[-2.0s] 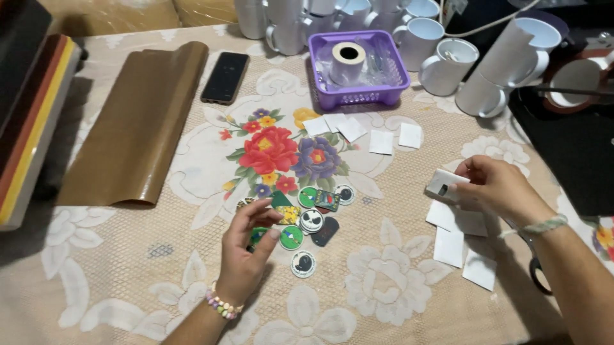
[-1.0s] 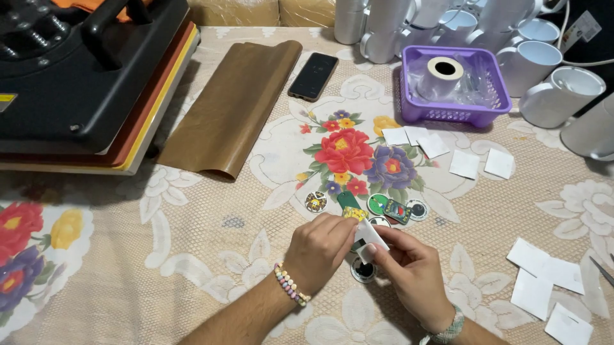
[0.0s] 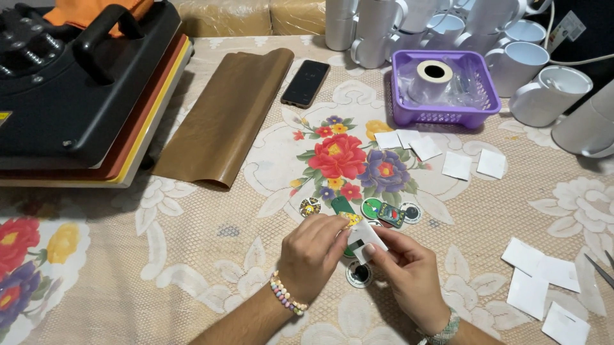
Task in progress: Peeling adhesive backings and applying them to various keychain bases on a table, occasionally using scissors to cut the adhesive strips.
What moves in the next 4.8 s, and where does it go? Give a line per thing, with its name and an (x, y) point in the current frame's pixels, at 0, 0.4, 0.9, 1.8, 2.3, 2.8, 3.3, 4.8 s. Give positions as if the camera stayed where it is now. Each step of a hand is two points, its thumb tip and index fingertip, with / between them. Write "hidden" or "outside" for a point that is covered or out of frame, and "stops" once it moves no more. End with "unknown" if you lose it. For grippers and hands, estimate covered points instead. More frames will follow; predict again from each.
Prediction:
white paper sleeve with dark slot: (365, 241) (372, 231) (362, 239) (359, 247) (356, 243) (364, 237) (374, 240) (369, 240)
left hand: (348, 231)/(348, 221) (363, 246)/(362, 235) (342, 244)/(347, 234) (360, 269)/(364, 221) (357, 257)/(364, 221) (365, 259)/(356, 217) (353, 240)/(356, 232) (347, 237)/(348, 242)
right hand: (368, 248)/(369, 228) (377, 242)/(378, 226) (395, 236)/(385, 222) (376, 251)/(376, 243) (372, 259)/(370, 236) (377, 250)/(374, 225) (371, 252)/(368, 231) (363, 262)/(376, 215)

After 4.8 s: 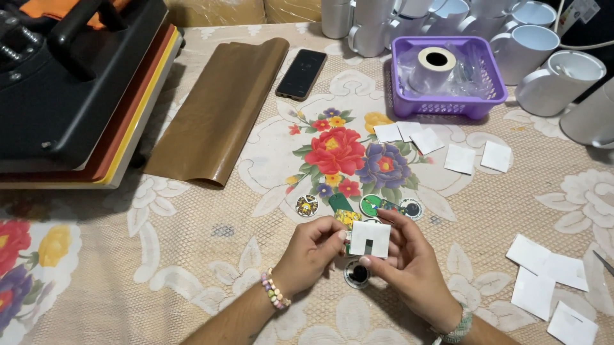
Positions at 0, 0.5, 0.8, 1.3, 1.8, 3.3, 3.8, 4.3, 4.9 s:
white paper sleeve with dark slot: (369, 240) (391, 233) (416, 221) (540, 98) hidden hidden hidden hidden hidden
square white paper sleeve: (529, 253) (529, 253) (529, 253) (529, 253) (529, 253) (426, 238) (348, 234) (348, 243) (350, 245)
left hand: (346, 236)/(347, 241) (335, 222)/(342, 224) (331, 220)/(338, 219) (330, 222)/(339, 221) (328, 227)/(336, 230) (362, 257)/(354, 222) (356, 263)/(348, 212) (356, 272)/(358, 228) (356, 274)/(359, 229)
right hand: (363, 262)/(376, 213) (388, 250)/(388, 215) (419, 244)/(411, 213) (550, 124)/(556, 88) (602, 66)/(591, 62) (442, 239)/(440, 230) (363, 242)/(365, 232) (370, 246)/(368, 236) (368, 249)/(367, 241)

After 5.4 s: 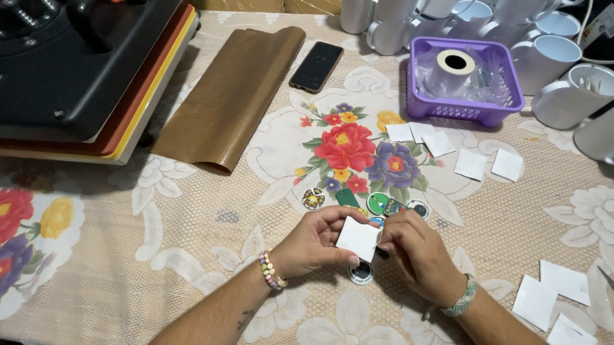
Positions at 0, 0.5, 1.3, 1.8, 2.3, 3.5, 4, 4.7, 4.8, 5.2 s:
square white paper sleeve: (358, 239) (356, 234) (343, 216) (353, 232) (358, 236) (343, 212) (339, 207) (536, 144) (575, 84) (585, 73)
round yellow and blue keychain tag: hidden hidden hidden hidden hidden (373, 231) (379, 207) stops
left hand: (357, 264)/(365, 223) (354, 255)/(363, 218) (350, 237)/(352, 202) (349, 252)/(358, 213) (358, 257)/(365, 218) (344, 233)/(346, 194) (342, 227)/(341, 185) (348, 232)/(354, 191) (346, 226)/(353, 194) (334, 215)/(345, 193)
right hand: (389, 243)/(383, 243) (388, 244)/(381, 242) (379, 229)/(359, 226) (372, 238)/(356, 229) (366, 239)/(355, 219) (382, 231)/(374, 231) (392, 206)/(393, 205) (516, 127)/(511, 134) (611, 75)/(597, 106) (606, 62)/(608, 64)

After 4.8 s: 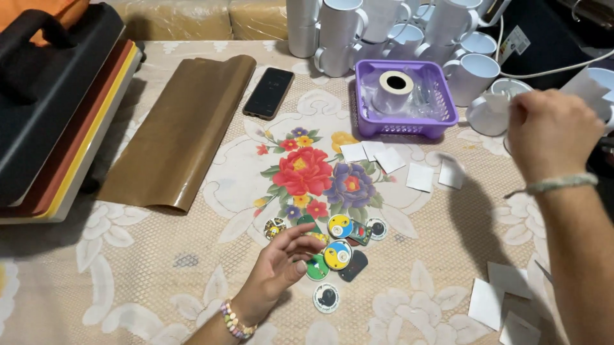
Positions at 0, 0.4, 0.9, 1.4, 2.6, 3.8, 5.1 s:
square white paper sleeve: (499, 103) (509, 87) hidden hidden hidden hidden hidden
rectangular white paper sleeve: (509, 280) (509, 280) (509, 280) (513, 282) (380, 288) (318, 278) (320, 278)
left hand: (308, 264)/(314, 225) (295, 251)/(307, 225) (294, 252)/(306, 224) (296, 258)/(305, 229) (321, 268)/(327, 247) (329, 277)/(333, 271) (329, 281)/(335, 270)
right hand: (526, 94)/(519, 121) (524, 76)/(526, 78) (524, 60)/(530, 65) (519, 285)/(512, 255) (396, 276)/(390, 250) (350, 297)/(336, 287) (348, 286)/(340, 275)

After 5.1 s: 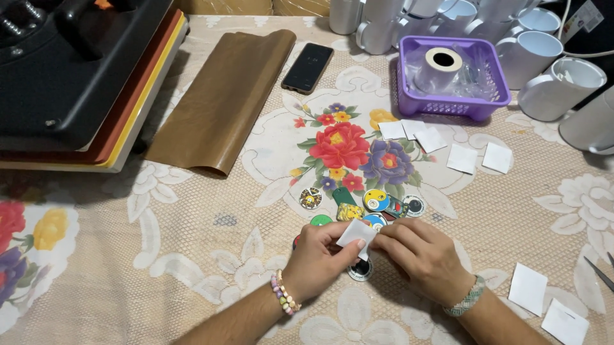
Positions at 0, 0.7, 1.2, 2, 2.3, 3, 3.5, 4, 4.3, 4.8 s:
rectangular white paper sleeve: (357, 237) (355, 227) (356, 236) (340, 213) (354, 230) (365, 240) outside hidden hidden hidden
rectangular white paper sleeve: (528, 288) (528, 288) (528, 288) (528, 288) (528, 288) (528, 288) (528, 288) (528, 288) (530, 286) (407, 250)
black dog tag with red marks: hidden hidden (374, 252) (393, 191) stops
left hand: (363, 244)/(368, 236) (356, 230)/(362, 218) (358, 260)/(362, 216) (346, 229)/(339, 192) (355, 245)/(351, 211) (359, 258)/(360, 222) (336, 221)/(357, 207) (343, 223)/(362, 209) (349, 236)/(368, 220) (370, 253)/(368, 222)
right hand: (384, 248)/(375, 239) (375, 246)/(377, 247) (372, 248)/(356, 230) (399, 208)/(417, 178) (382, 241)/(378, 234) (396, 249)/(384, 235) outside (571, 208)/(567, 175) (523, 309)/(524, 272) (421, 240)/(415, 222)

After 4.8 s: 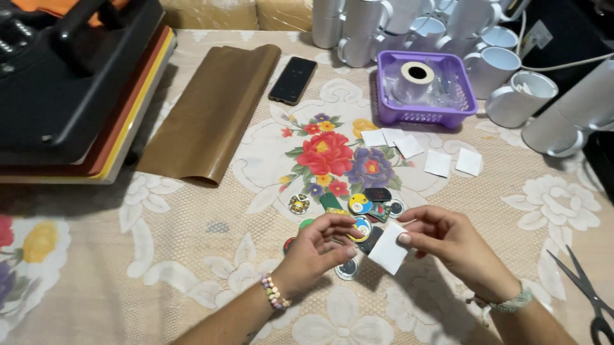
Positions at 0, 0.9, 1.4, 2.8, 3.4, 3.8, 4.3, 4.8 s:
rectangular white paper sleeve: (390, 247) (341, 229) (348, 227) (345, 242) (351, 239) (351, 241) (354, 248) (341, 233)
left hand: (356, 251)/(355, 223) (337, 231)/(334, 219) (341, 243)/(334, 191) (344, 240)/(338, 225) (364, 274)/(349, 211) (362, 274)/(352, 212) (361, 279)/(359, 221) (353, 268)/(344, 208)
right hand: (402, 238)/(396, 222) (356, 247)/(360, 231) (371, 247)/(363, 240) (366, 229)/(350, 225) (361, 238)/(354, 236) (362, 238)/(352, 231) (361, 240)/(343, 236) (379, 214)/(379, 198)

